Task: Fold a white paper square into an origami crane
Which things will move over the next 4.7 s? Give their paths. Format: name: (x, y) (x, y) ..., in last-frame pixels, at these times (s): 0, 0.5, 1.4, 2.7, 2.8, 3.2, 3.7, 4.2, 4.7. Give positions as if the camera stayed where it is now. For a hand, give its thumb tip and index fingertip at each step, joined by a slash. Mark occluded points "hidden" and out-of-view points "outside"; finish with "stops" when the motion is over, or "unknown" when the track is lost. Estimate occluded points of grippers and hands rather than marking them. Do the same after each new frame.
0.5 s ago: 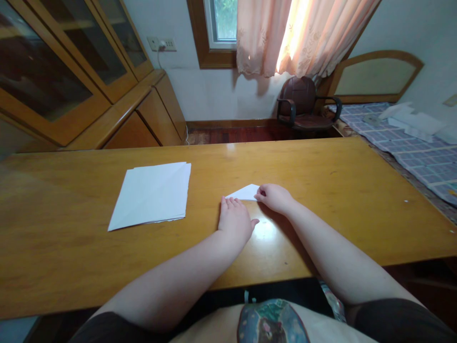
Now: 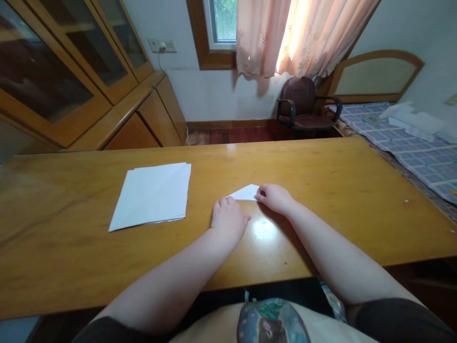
left hand: (248, 214)/(234, 204) (225, 195)/(224, 197) (226, 197)/(225, 198) (228, 197)/(225, 199) (228, 197)/(225, 199) (227, 198)/(224, 200) (223, 192)/(221, 195) (227, 197)/(225, 199) (227, 194)/(227, 196)

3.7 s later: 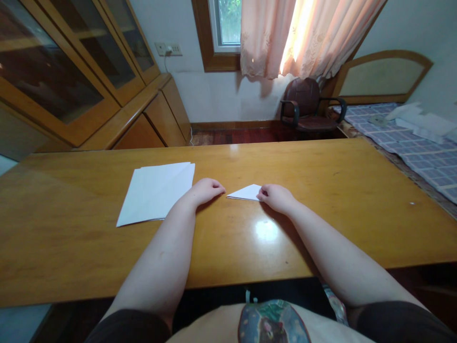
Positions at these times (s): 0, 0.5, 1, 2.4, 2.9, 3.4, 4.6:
left hand: (225, 191)/(224, 194) (229, 196)/(227, 198) (229, 193)/(230, 195) (254, 219)/(249, 200) (258, 221)/(252, 198) (261, 223)/(252, 198) (248, 211)/(237, 205)
right hand: (258, 196)/(261, 198) (258, 196)/(261, 198) (258, 196)/(261, 198) (258, 196)/(261, 198) (260, 198)/(263, 198) (257, 200)/(263, 198) (267, 203)/(272, 200)

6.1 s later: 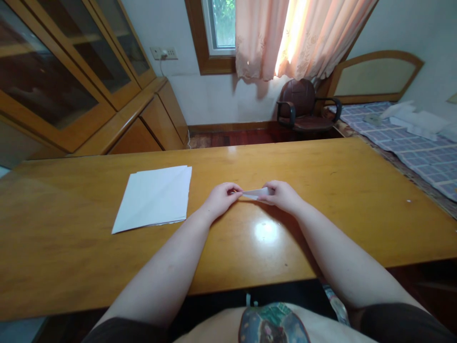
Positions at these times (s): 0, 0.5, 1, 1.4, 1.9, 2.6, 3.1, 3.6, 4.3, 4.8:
folded white origami paper: (256, 194) (261, 202) (267, 211) (270, 217) (271, 226) (279, 237) (287, 229) (279, 231) (275, 228) (275, 228)
left hand: (241, 194)/(243, 193) (239, 188)/(240, 185) (245, 193)/(242, 196) (247, 194)/(250, 197) (250, 200)/(251, 199) stops
right hand: (259, 198)/(262, 194) (257, 196)/(254, 192) (255, 208)/(253, 201) (255, 206)/(255, 205) (258, 213)/(258, 214) (254, 205)/(256, 216) (254, 205)/(259, 222) (253, 203)/(260, 211) (251, 200)/(257, 210) (251, 202)/(255, 210)

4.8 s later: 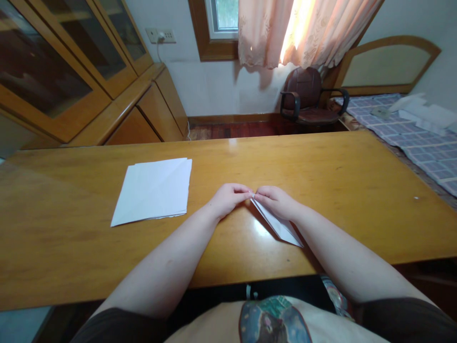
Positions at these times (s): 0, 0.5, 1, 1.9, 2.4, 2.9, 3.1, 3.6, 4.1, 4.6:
folded white origami paper: (277, 223) (273, 225) (275, 224) (270, 229) (266, 215) (253, 195) (248, 196) stops
left hand: (255, 196)/(254, 196) (252, 196)/(255, 196) (251, 196)/(253, 199) (254, 196)/(254, 198) (244, 187)/(243, 190) (240, 196)/(247, 191) (240, 195)/(244, 196) (240, 193)/(242, 194) (240, 194)/(240, 195) (245, 211)/(235, 193)
right hand: (253, 196)/(256, 205) (252, 205)/(256, 207) (253, 204)/(257, 207) (252, 204)/(255, 210) (253, 210)/(256, 201) (256, 200)/(257, 200) (250, 201)/(255, 201) (247, 198)/(254, 202) stops

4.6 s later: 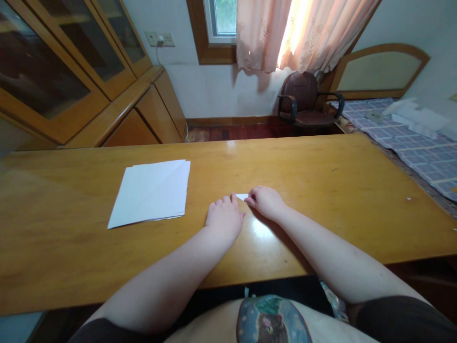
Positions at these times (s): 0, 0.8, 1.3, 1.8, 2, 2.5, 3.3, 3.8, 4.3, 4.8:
folded white origami paper: (243, 196) (243, 196) (251, 199) (252, 198) (252, 198) (251, 198) (253, 200) (261, 199) (253, 205) (249, 193)
left hand: (243, 213)/(233, 194) (233, 204)/(235, 200) (234, 206)/(234, 198) (237, 209)/(237, 198) (236, 208)/(236, 199) (233, 195)/(231, 196) (234, 193)/(232, 194) (252, 204)/(255, 202) (256, 217)/(254, 200) (242, 202)/(250, 193)
right hand: (246, 199)/(250, 201) (244, 201)/(238, 200) (254, 207)/(252, 209) (258, 206)/(250, 207) (258, 206)/(250, 207) (259, 206)/(250, 207) (263, 213)/(251, 206) (258, 198)/(262, 189) (256, 197)/(258, 193) (257, 206)/(252, 196)

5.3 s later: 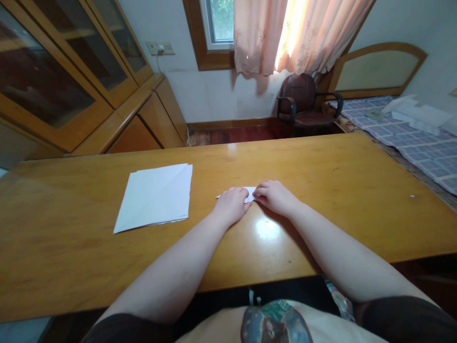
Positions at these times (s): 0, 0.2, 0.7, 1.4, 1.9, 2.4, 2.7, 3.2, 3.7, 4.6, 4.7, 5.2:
left hand: (250, 203)/(247, 200) (249, 199)/(245, 202) (245, 200)/(243, 204) (242, 194)/(240, 197) (243, 194)/(243, 192) (256, 214)/(253, 194) (258, 217)/(252, 195) (260, 219)/(258, 197) (261, 219)/(257, 196) (261, 218)/(257, 196) (261, 218)/(256, 195) (263, 217)/(261, 197)
right hand: (255, 198)/(254, 198) (254, 198)/(254, 198) (255, 196)/(257, 198) (256, 195)/(260, 196) (258, 197)/(263, 197) (254, 196)/(263, 197) (262, 197)/(267, 198) (268, 196)/(274, 198) stops

